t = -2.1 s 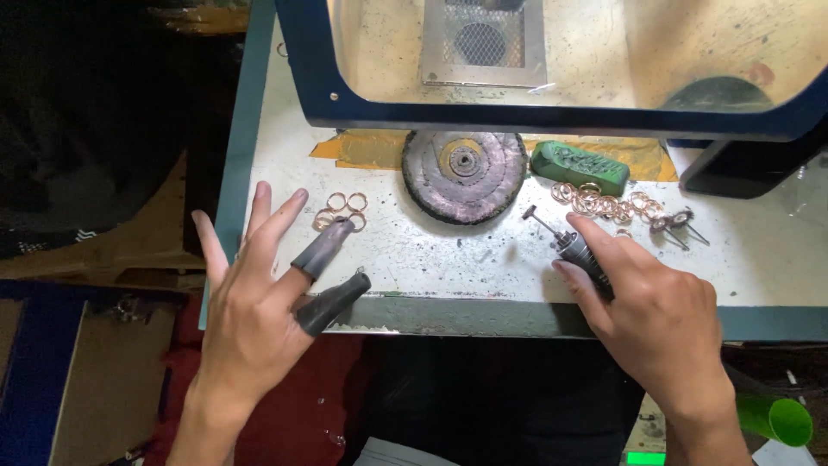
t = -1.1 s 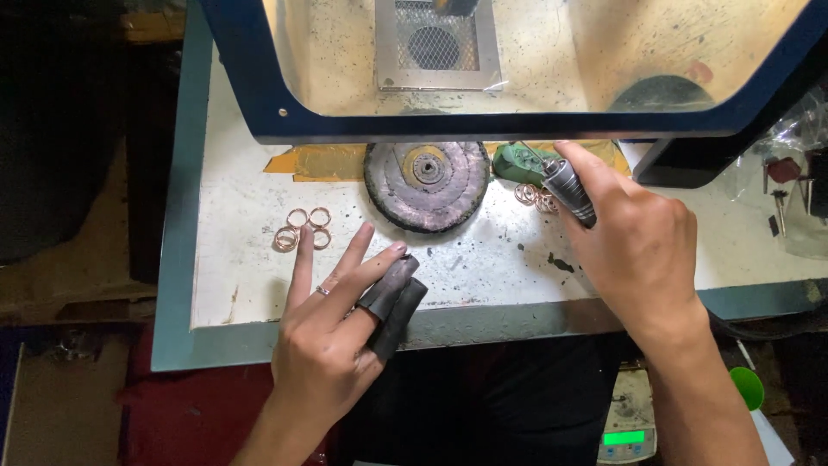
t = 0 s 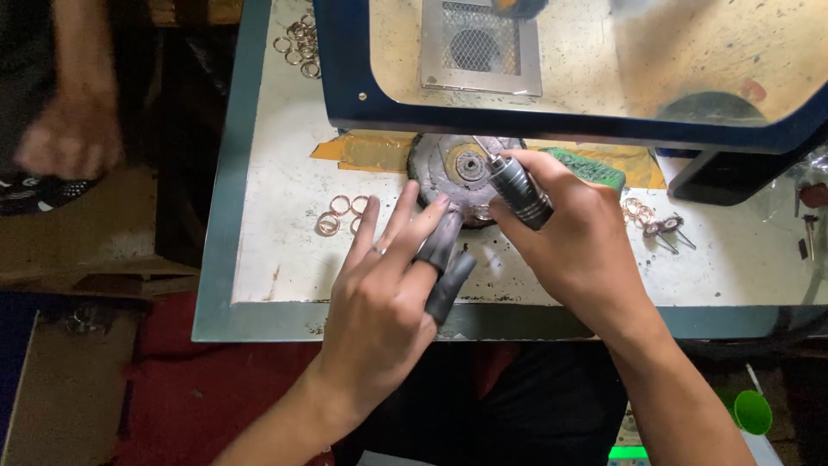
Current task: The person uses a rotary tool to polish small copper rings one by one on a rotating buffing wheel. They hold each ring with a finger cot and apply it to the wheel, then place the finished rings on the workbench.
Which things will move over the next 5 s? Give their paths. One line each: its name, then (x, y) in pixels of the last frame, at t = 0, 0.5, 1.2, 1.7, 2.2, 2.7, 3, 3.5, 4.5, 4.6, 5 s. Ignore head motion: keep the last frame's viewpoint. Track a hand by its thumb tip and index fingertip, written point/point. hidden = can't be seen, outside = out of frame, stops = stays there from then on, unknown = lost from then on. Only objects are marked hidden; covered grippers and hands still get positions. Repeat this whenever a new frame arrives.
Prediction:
handheld rotary tool: (520, 190) (511, 190) (513, 210) (646, 227) (632, 223) (551, 261) (535, 255) stops
small copper ring: (481, 212) (480, 217) (477, 224) stops
left hand: (461, 266)/(442, 253) (430, 234)/(452, 237) (439, 240)/(465, 242) (426, 228)/(457, 261) (434, 229)/(455, 258) (433, 232)/(450, 256) (426, 226)/(452, 253) (430, 225)/(469, 243) (435, 223)/(473, 236) (440, 219)/(476, 232) (437, 219)/(467, 236)
right hand: (495, 204)/(497, 160) (483, 207)/(492, 159) (487, 236)/(505, 159) (625, 225)/(644, 196) (617, 226)/(638, 189) (538, 276)/(536, 219) (518, 271)/(527, 225) (518, 268)/(528, 229) (523, 264)/(523, 223) stops

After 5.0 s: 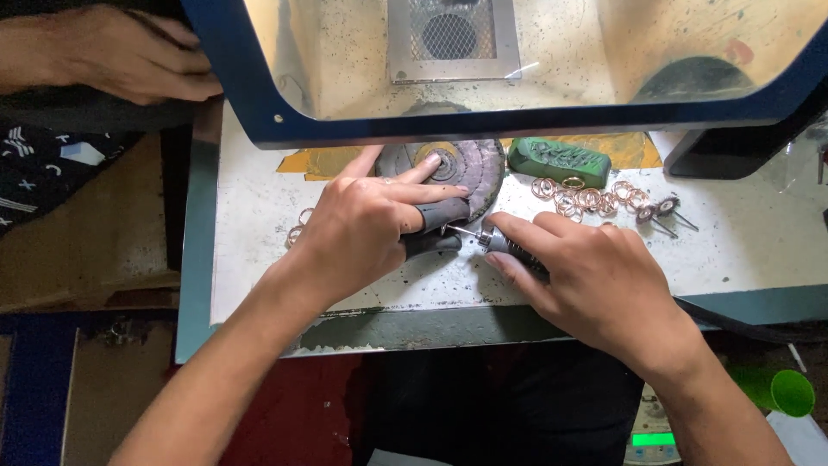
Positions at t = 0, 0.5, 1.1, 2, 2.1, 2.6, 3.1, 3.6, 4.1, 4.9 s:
handheld rotary tool: (511, 247) (512, 248) (511, 252) (511, 253) (511, 253) (511, 250) (508, 253) (509, 251) (511, 249) (572, 247)
left hand: (405, 223)/(435, 239) (393, 229)/(420, 250) (393, 221)/(415, 254) (388, 228)/(411, 257) (394, 229)/(429, 248) (395, 228)/(408, 258) (394, 228)/(410, 257) (393, 225)/(408, 257) (409, 228)/(429, 248) (387, 222)/(398, 266)
right hand: (494, 263)/(496, 218) (496, 263)/(494, 213) (498, 267)/(493, 220) (498, 271)/(496, 221) (497, 270)/(497, 221) (498, 267)/(496, 218) (498, 272)/(498, 222) (496, 267)/(497, 217) (499, 265)/(492, 220) (549, 262)/(556, 203)

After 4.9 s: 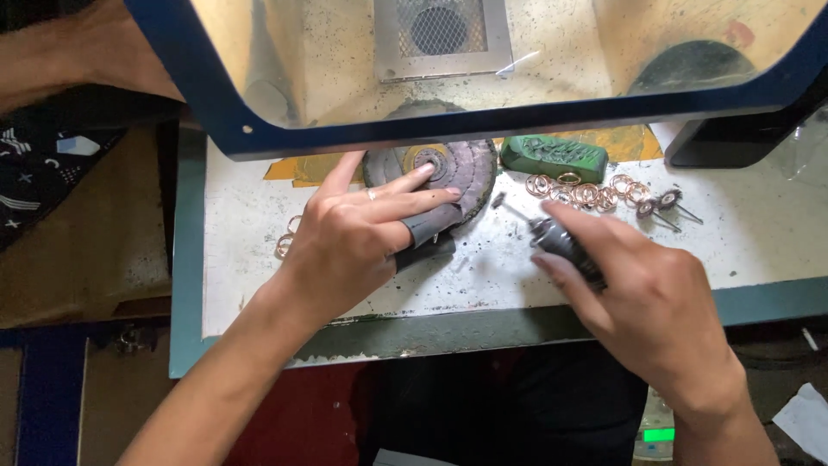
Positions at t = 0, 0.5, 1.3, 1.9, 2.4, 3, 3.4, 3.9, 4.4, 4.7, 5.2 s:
handheld rotary tool: (564, 247) (640, 214) (566, 221) (461, 208) (565, 214) (626, 204) (624, 204) (516, 266) (500, 254) stops
small copper ring: (435, 239) (293, 252) hidden hidden hidden hidden hidden hidden hidden hidden hidden
small copper ring: hidden hidden (527, 222) (437, 223) (438, 228) stops
left hand: (373, 228)/(385, 273) (366, 258)/(364, 219) (353, 279)/(320, 229) (387, 244)/(414, 245) (385, 246)/(390, 279) (385, 242)/(394, 277) (389, 244)/(399, 271) (385, 231)/(401, 259) (404, 224)/(443, 234) (420, 230)/(445, 230) (425, 231)/(449, 229)
right hand: (541, 264)/(547, 203) (594, 229)/(630, 168) (528, 232)/(542, 174) (441, 223)/(455, 141) (524, 223)/(549, 158) (607, 210)/(633, 166) (607, 210)/(631, 165) (497, 278)/(501, 224) (486, 269)/(499, 226) (487, 270)/(499, 227) (494, 272)/(492, 226)

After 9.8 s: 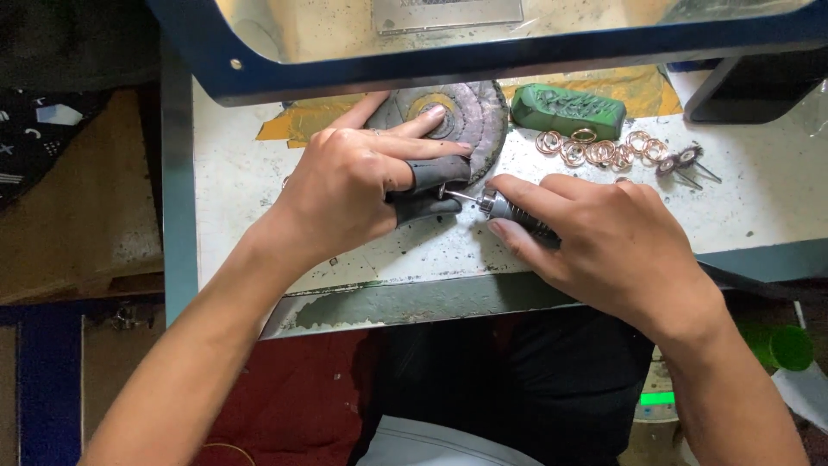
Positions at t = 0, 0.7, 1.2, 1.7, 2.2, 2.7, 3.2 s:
handheld rotary tool: (514, 214) (607, 220) (590, 216) (581, 215) (581, 213) (647, 172) (565, 123)
small copper ring: (442, 192) (442, 200) (297, 199) hidden hidden hidden hidden
left hand: (427, 184)/(454, 183) (388, 177)/(382, 225) (295, 179)/(342, 212) (294, 250)/(280, 181) (273, 239)/(309, 227) (319, 242)/(289, 225) (381, 283)/(372, 231)
right hand: (500, 232)/(499, 184) (579, 222)/(587, 176) (569, 224)/(584, 169) (563, 223)/(577, 168) (563, 223)/(577, 168) (601, 186)/(629, 127) (554, 150)/(578, 113)

